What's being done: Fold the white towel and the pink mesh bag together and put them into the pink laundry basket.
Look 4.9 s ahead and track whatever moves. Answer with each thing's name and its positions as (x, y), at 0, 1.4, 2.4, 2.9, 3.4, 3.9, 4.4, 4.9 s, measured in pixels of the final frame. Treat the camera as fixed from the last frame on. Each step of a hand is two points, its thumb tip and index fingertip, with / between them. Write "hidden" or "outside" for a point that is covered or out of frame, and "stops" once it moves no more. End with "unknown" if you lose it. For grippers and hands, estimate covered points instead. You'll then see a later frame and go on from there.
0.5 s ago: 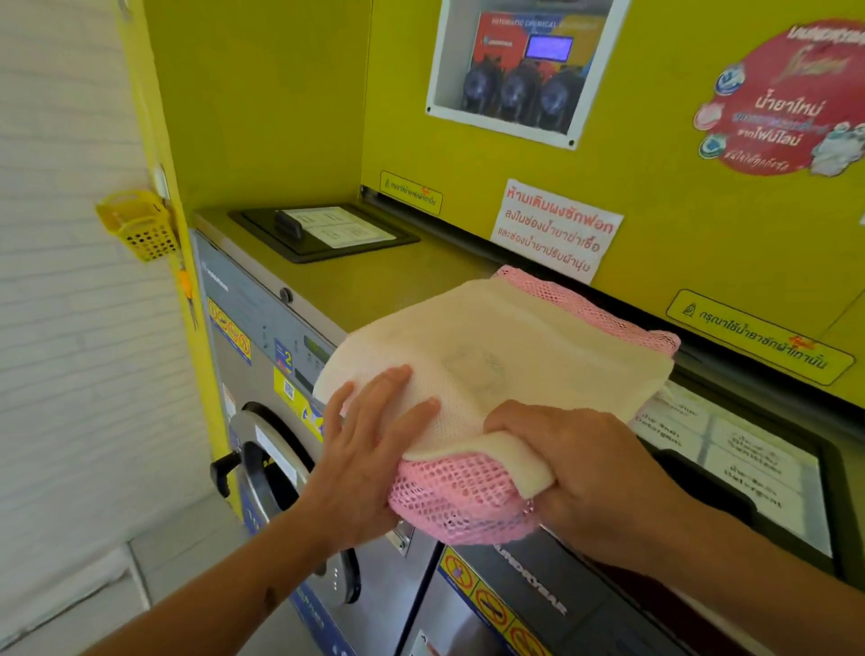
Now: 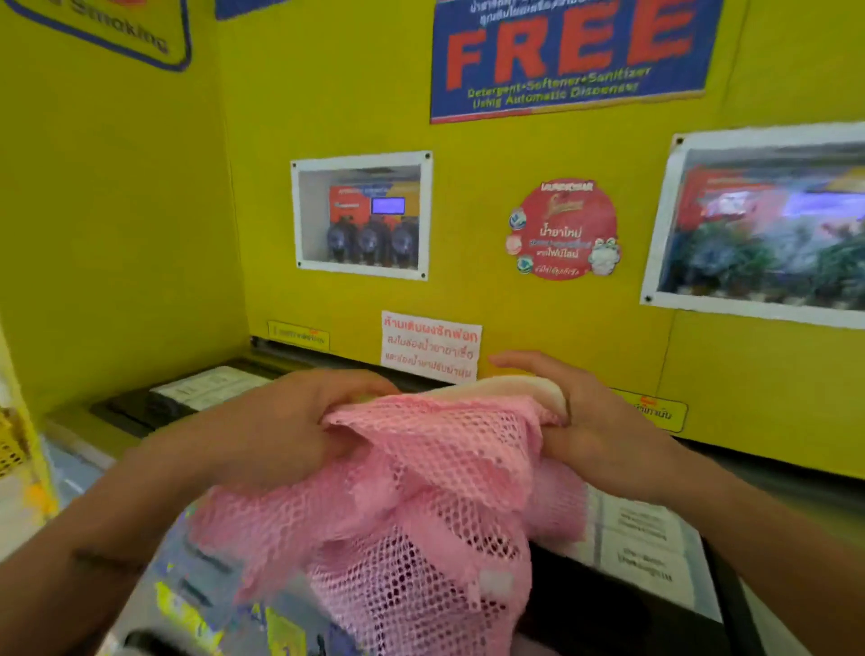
pink mesh bag with white towel: (419, 494) (505, 586) (439, 461) (462, 444) (445, 483) (437, 516) (442, 537) outside
left hand: (382, 433)/(418, 401) outside/(470, 575) (422, 397)/(420, 400) (455, 396)/(461, 371) (416, 497)/(442, 458) (367, 475)/(344, 455) (382, 522)/(363, 458) outside/(214, 650)
right hand: (501, 435)/(481, 368) (587, 588)/(545, 586) (498, 407)/(501, 386) (531, 399)/(527, 382) (498, 440)/(493, 422) (494, 475)/(490, 396) (486, 479)/(480, 415) (408, 584)/(350, 510)

